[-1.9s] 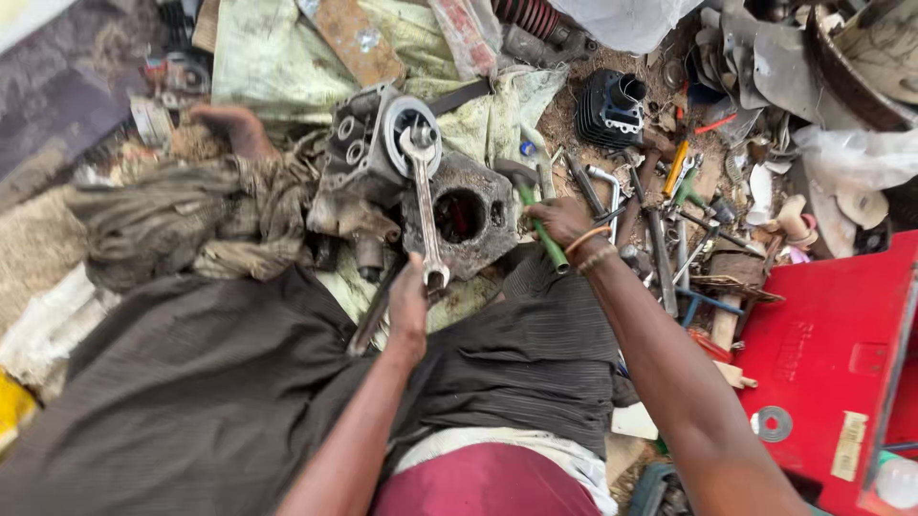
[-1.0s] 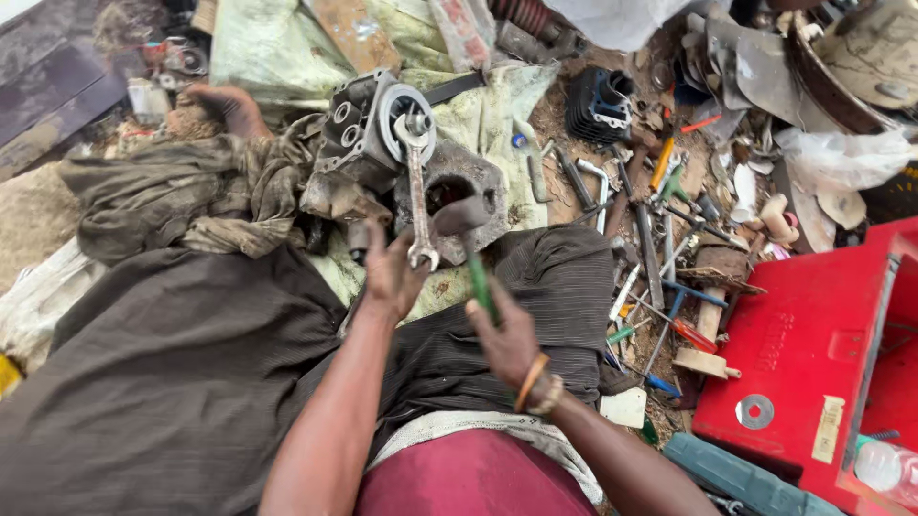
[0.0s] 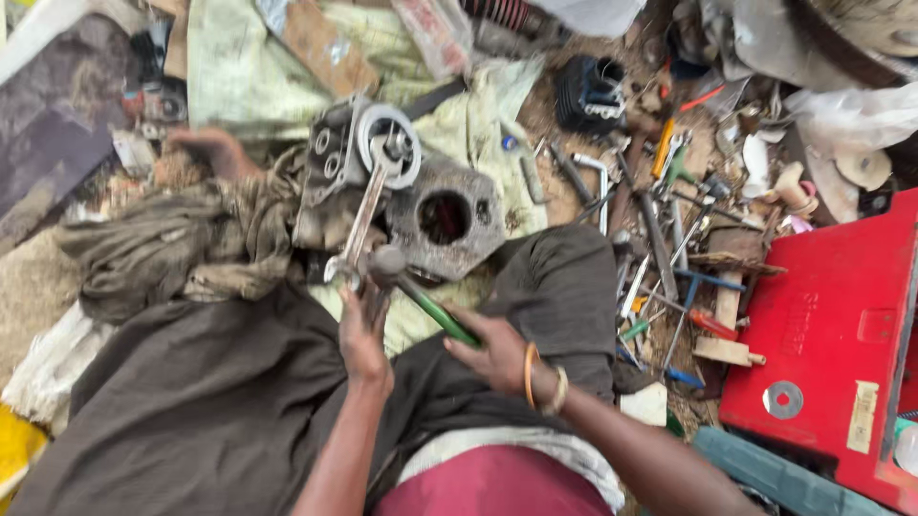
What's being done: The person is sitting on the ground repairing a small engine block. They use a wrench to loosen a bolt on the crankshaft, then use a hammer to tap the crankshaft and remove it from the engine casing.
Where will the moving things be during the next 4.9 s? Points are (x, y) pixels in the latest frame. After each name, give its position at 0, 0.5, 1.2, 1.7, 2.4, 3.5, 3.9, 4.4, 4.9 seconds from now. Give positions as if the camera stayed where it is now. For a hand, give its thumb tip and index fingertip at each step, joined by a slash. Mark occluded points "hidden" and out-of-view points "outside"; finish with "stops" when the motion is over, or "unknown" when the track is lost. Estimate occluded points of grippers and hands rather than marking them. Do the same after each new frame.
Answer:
large silver open-ended wrench: (366, 212) (365, 189) (334, 85) (345, 80) (322, 117) (335, 153) (359, 147) (368, 152) (420, 196)
green-handled hammer: (430, 305) (533, 199) (518, 199) stops
engine casing with round silver flange: (354, 166) (354, 166) (354, 166) (363, 176) (362, 183) (364, 192) (362, 184) (365, 196) (353, 220)
short threaded metal bolt: (394, 145) (394, 145) (394, 145) (394, 145) (405, 148) (411, 158) hidden hidden hidden
left hand: (343, 285)/(362, 264) (350, 223)/(354, 235) (297, 62)/(276, 73) (314, 53)/(284, 65) (290, 121)/(286, 141) (308, 161)/(301, 179) (387, 155)/(352, 116) (365, 170)/(377, 120) (475, 237)/(488, 195)
right hand: (445, 333)/(447, 289) (518, 204)/(518, 197) (502, 207)/(524, 199) (410, 157)/(427, 126) (399, 157)/(398, 118) (413, 165)/(401, 128) (375, 58)/(366, 65) (380, 55)/(371, 86) (350, 98)/(352, 70)

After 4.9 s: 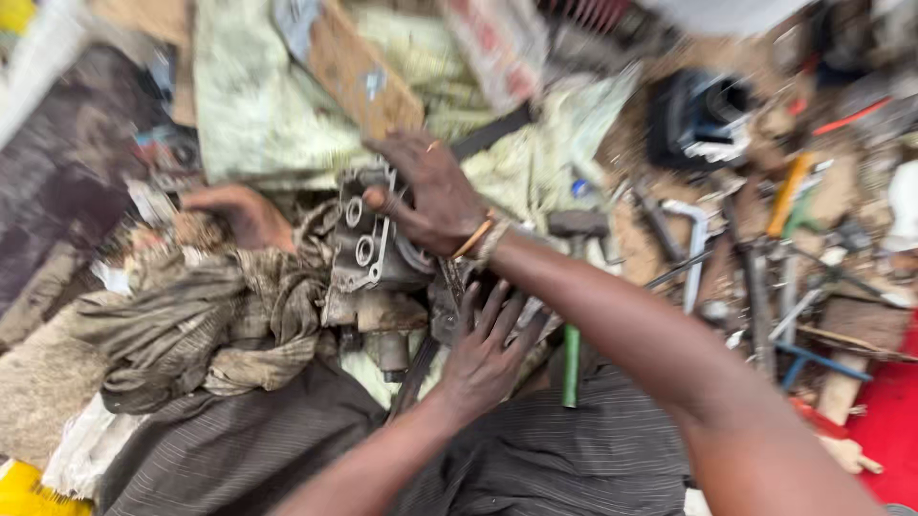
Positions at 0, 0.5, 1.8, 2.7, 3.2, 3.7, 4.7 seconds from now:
large silver open-ended wrench: (453, 287) (452, 286) (340, 237) (342, 155) (353, 136) (354, 127) (384, 220)
engine casing with round silver flange: (376, 251) (392, 185) (392, 185) (392, 185) (379, 213) (378, 213) (409, 186)
left hand: (517, 340)/(540, 301) (485, 402)/(476, 387) (279, 249)/(294, 264) (277, 121)/(264, 134) (310, 88)/(300, 88) (306, 78)/(299, 78) (342, 217)/(319, 226)
right hand: (368, 189)/(373, 133) (453, 304)/(455, 314) (343, 230)/(331, 237) (338, 159)/(312, 161) (461, 180)/(450, 170) (450, 182)/(443, 174) (435, 106)/(436, 110)

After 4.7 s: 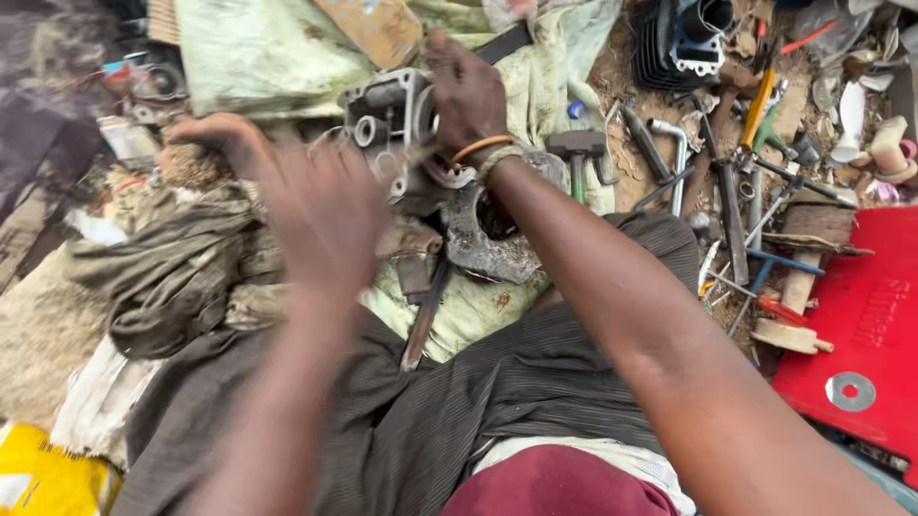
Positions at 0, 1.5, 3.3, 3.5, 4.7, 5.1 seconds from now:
large silver open-ended wrench: (402, 161) (494, 184) (398, 57) (423, 82) (528, 185) (529, 197)
engine casing with round silver flange: (396, 151) (415, 179) (418, 153) (403, 180) (425, 186) (414, 163)
left hand: (360, 160)/(338, 170) (462, 216)/(420, 185) (426, 132)/(399, 99) (412, 147)/(390, 105) (441, 132)/(408, 90) (415, 125)/(381, 82)
right hand: (438, 48)/(432, 58) (503, 218)/(518, 202) outside outside/(247, 26) (616, 150)/(608, 151) unknown

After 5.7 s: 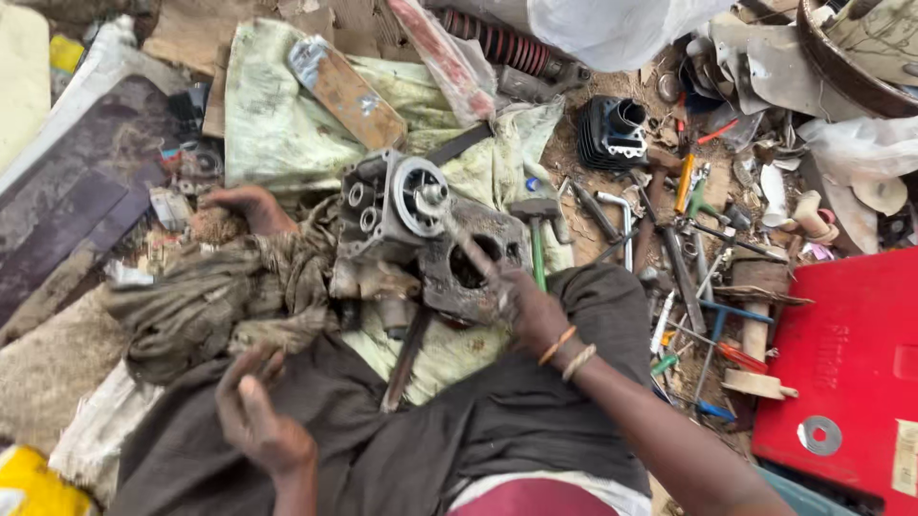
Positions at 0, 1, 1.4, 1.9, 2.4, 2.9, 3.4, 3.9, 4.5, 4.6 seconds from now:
large silver open-ended wrench: (473, 252) (508, 142) (446, 134) (394, 205) (410, 378) (427, 329) (431, 337) (428, 353) (433, 351) (438, 355)
short threaded metal bolt: (432, 193) (432, 193) (432, 193) (432, 193) (432, 193) (460, 192) (458, 199) (448, 202) (457, 206) (460, 214)
left hand: (245, 382)/(245, 358) (334, 348)/(332, 330) (348, 341)/(342, 329) (323, 341)/(327, 326) (388, 350)/(412, 369) (433, 345)/(423, 336) (436, 351)/(419, 339) (444, 367)/(415, 346) (444, 379)/(416, 366) (444, 381)/(416, 368)
right hand: (488, 304)/(491, 272) (530, 99)/(524, 102) (442, 78)/(436, 83) (379, 221)/(385, 204) (474, 392)/(457, 383) (456, 177)/(488, 195) (464, 202)/(472, 195) (450, 202)/(455, 190) (454, 193)/(463, 191) (456, 200)/(466, 200)

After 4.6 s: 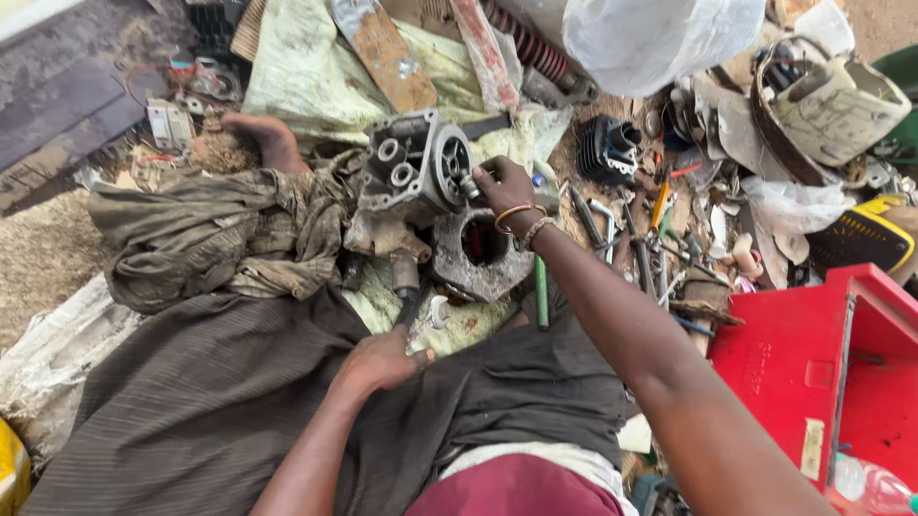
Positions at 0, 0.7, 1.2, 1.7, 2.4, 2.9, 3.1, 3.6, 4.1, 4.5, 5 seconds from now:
large silver open-ended wrench: (419, 327) (371, 318) (456, 282) (413, 304) (633, 247) (623, 273) stops
engine casing with round silver flange: (409, 175) (409, 175) (409, 175) (409, 175) (409, 175) (459, 180) (444, 187) (438, 181) (423, 179) (406, 177) (439, 212)
short threaded metal bolt: (472, 186) (236, 225) hidden hidden hidden hidden hidden hidden hidden hidden hidden
left hand: (430, 349)/(399, 334) (419, 319)/(414, 313) (426, 315)/(425, 314) (429, 326)/(431, 318) (422, 340)/(417, 330) (401, 208)/(391, 205) (388, 192)/(369, 194) (388, 184)/(370, 190) (405, 94)/(385, 110) (383, 105)/(382, 120) (405, 153)/(395, 169)
right hand: (471, 171)/(479, 174) (243, 256)/(255, 239) (426, 278)/(423, 272) (437, 388)/(433, 346) (635, 262)/(645, 259) (560, 160)/(559, 158) (542, 165)/(540, 167) (546, 159)/(546, 160) (543, 152)/(542, 154) (524, 144)/(523, 147) (517, 154)/(518, 156)

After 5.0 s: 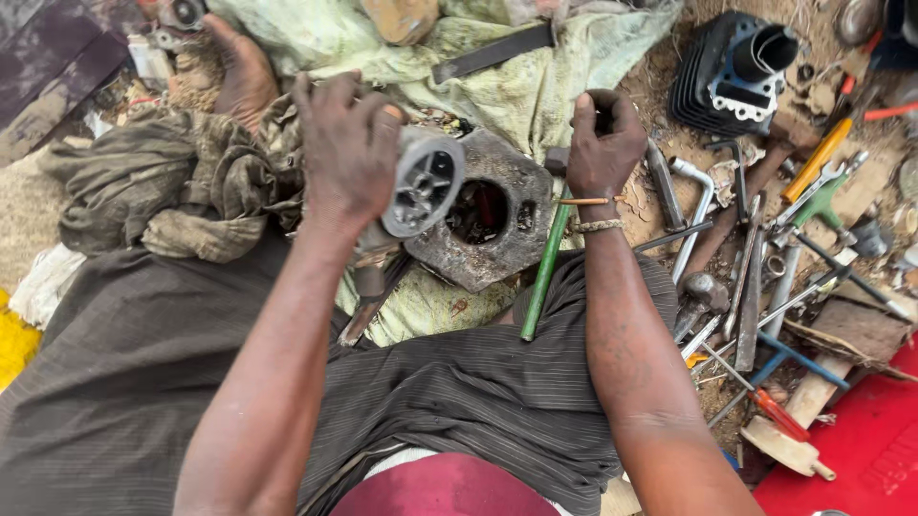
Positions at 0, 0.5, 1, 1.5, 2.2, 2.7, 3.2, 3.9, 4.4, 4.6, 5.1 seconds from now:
engine casing with round silver flange: (402, 193) (337, 260) (387, 197) (412, 203) (343, 219) (318, 171) (341, 215) (390, 182) (422, 180) (389, 163) (281, 198)
dirty olive-brown rag: (172, 183) (172, 183) (172, 183) (207, 173) (167, 118) stops
left hand: (383, 101)/(385, 118) (454, 238)/(454, 197) (298, 253)/(286, 217) (193, 197)/(151, 182) (346, 301)/(320, 285) (358, 270)/(331, 271) (390, 323)/(348, 297) (375, 280)/(372, 246) (493, 227)/(456, 199) (416, 210)/(372, 189) (287, 196)/(255, 182)
right hand: (583, 96)/(587, 98) (537, 193)/(538, 174) (459, 144)/(472, 145) (479, 128)/(508, 114) (385, 115)/(443, 87) (327, 45)/(377, 6) (438, 240)/(475, 207) (428, 260)/(448, 232) (489, 197)/(485, 175) (430, 244)/(443, 191) (396, 117)/(419, 98)

